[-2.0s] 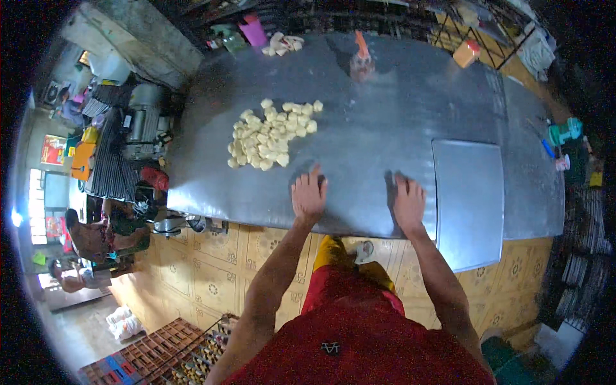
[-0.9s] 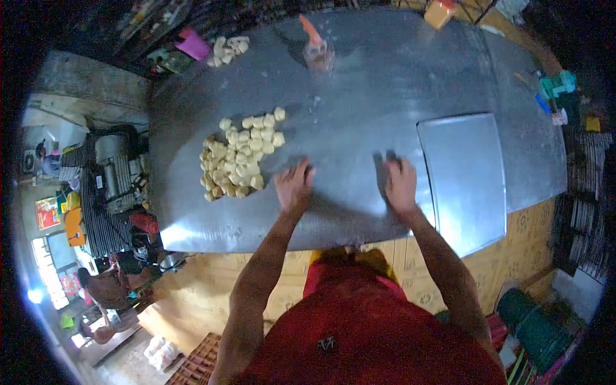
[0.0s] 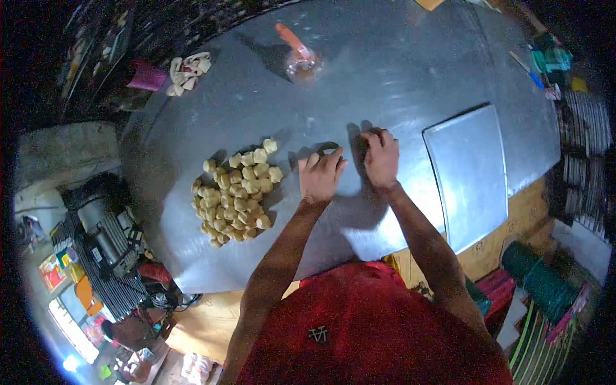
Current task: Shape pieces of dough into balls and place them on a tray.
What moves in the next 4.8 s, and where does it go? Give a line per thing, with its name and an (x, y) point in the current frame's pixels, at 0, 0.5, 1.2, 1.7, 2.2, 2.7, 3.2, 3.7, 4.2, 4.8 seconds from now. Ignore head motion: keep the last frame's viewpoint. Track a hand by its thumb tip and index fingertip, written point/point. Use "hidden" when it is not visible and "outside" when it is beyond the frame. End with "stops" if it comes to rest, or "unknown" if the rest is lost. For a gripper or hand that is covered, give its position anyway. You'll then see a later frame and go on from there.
left hand: (339, 171)/(335, 158) (340, 162)/(337, 154) (441, 146)/(437, 133) (298, 223)/(283, 214) (265, 216)/(252, 212) (301, 249)/(294, 236) (311, 217)/(298, 206) (316, 194)/(303, 182) (327, 179)/(316, 166) (330, 172)/(323, 159)
right hand: (372, 156)/(367, 144) (361, 168)/(357, 155) (454, 139)/(454, 128) (381, 190)/(377, 173) (380, 188)/(379, 169) (406, 226)/(406, 217) (392, 201)/(386, 193) (386, 184)/(380, 174) (371, 177)/(366, 162) (364, 162)/(360, 151)

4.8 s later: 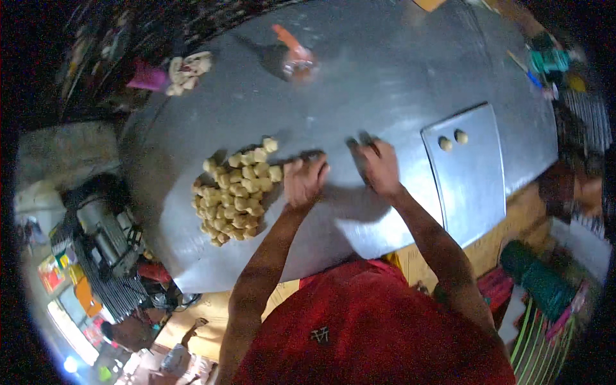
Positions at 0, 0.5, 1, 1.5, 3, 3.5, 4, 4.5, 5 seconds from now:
left hand: (329, 171)/(322, 159) (306, 195)/(306, 186) (473, 132)/(467, 121) (363, 208)/(360, 197) (314, 221)/(305, 208) (315, 208)/(301, 196) (318, 184)/(304, 171) (334, 163)/(324, 149) (350, 156)/(344, 147)
right hand: (364, 161)/(360, 151) (374, 181)/(371, 172) (479, 123)/(480, 113) (389, 194)/(387, 178) (394, 200)/(387, 192) (393, 192)/(385, 185) (385, 173)/(379, 165) (374, 168)/(369, 158) (364, 170)/(359, 159)

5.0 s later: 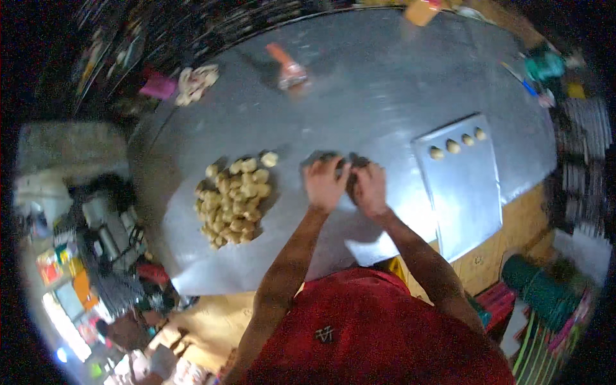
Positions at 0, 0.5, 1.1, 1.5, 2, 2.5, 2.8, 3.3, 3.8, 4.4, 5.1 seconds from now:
dough ball: hidden (396, 181) (444, 175) stops
dough ball: hidden (426, 196) (458, 167) stops
left hand: (344, 167)/(339, 158) (389, 182)/(384, 172) (389, 199)/(382, 185) (279, 162)/(271, 150) (312, 231)/(305, 224) (300, 226)/(287, 214) (300, 222)/(288, 210) (306, 194)/(292, 184) (313, 175)/(304, 164) (319, 174)/(311, 160) (367, 181)/(361, 170)
right hand: (358, 181)/(353, 170) (424, 194)/(421, 187) (433, 197)/(433, 185) (371, 196)/(368, 177) (343, 223)/(338, 206) (392, 205)/(387, 193) (387, 209)/(379, 199) (382, 191)/(374, 181) (367, 182)/(361, 171) (365, 176)/(362, 166) (431, 187)/(427, 183)

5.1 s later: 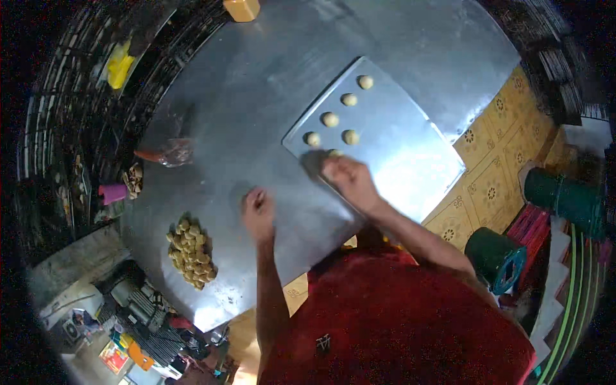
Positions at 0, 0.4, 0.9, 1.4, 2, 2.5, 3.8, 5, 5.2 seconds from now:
left hand: (269, 198)/(261, 190) (379, 127)/(365, 110) (262, 250)/(255, 244) (207, 260)/(201, 260) (264, 283)/(251, 275) (248, 256)/(237, 250) (239, 207)/(228, 200) (352, 177)/(341, 164) (364, 178)/(351, 162)
right hand: (329, 175)/(327, 170) (382, 105)/(380, 95) (281, 217)/(269, 203) (284, 207)/(272, 194) (319, 237)/(314, 230) (301, 219)/(290, 217) (273, 188)/(262, 181) (371, 164)/(365, 154) (372, 162)/(371, 149)

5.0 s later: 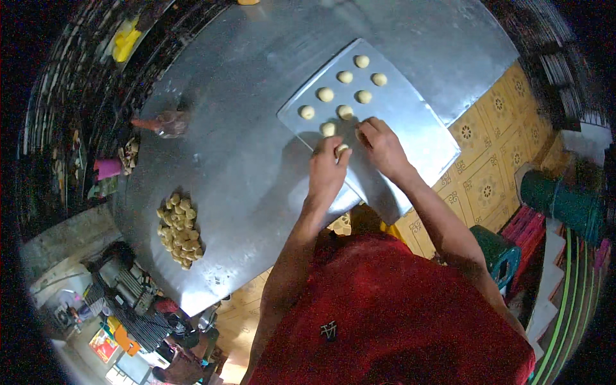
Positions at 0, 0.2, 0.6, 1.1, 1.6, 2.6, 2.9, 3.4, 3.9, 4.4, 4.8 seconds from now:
dough ball: hidden hidden hidden hidden (246, 260) hidden hidden hidden hidden hidden (386, 112)
left hand: (346, 153)/(335, 140) (357, 156)/(345, 139) (253, 218)/(246, 213) (207, 218)/(198, 216) (256, 260)/(247, 252) (227, 216)/(215, 212) (224, 201)/(213, 196) (229, 182)/(221, 173) (227, 171)/(221, 165) (224, 195)/(220, 191) (387, 118)/(381, 105)
right hand: (365, 141)/(359, 130) (366, 138)/(366, 126) (284, 197)/(274, 185) (280, 184)/(267, 172) (286, 225)/(280, 217) (285, 185)/(276, 180) (273, 184)/(263, 180) (258, 168)/(248, 163) (246, 159)/(240, 152) (272, 179)/(270, 173) (396, 106)/(395, 95)

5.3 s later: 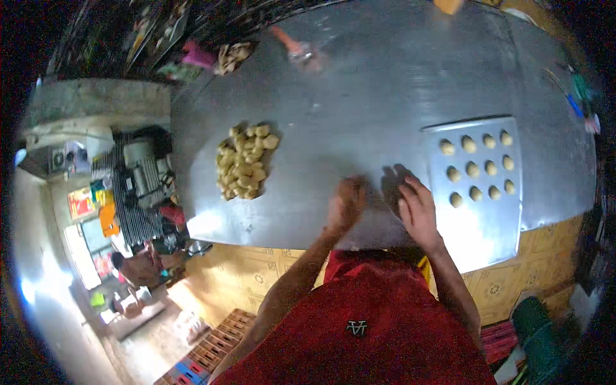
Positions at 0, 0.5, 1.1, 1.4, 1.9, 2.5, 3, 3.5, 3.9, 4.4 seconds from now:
dough ball: hidden hidden hidden hidden hidden hidden hidden hidden (324, 180) (449, 221)
dough ball: hidden hidden hidden hidden hidden hidden hidden hidden (398, 201) (469, 224)
left hand: (360, 187)/(358, 177) (274, 150)/(267, 141) (288, 231)/(284, 218) (300, 198)/(292, 185) (303, 185)/(294, 172) (315, 162)/(306, 149) (333, 153)/(328, 139) (329, 142)/(326, 134) (337, 177)/(337, 167) (440, 232)/(443, 208)
right hand: (406, 200)/(407, 184) (378, 173)/(377, 154) (390, 231)/(387, 219) (386, 202)/(381, 189) (381, 201)/(371, 191) (379, 171)/(373, 158) (366, 156)/(365, 146) (352, 161)/(350, 150) (396, 199)/(399, 190) (465, 221)/(473, 210)

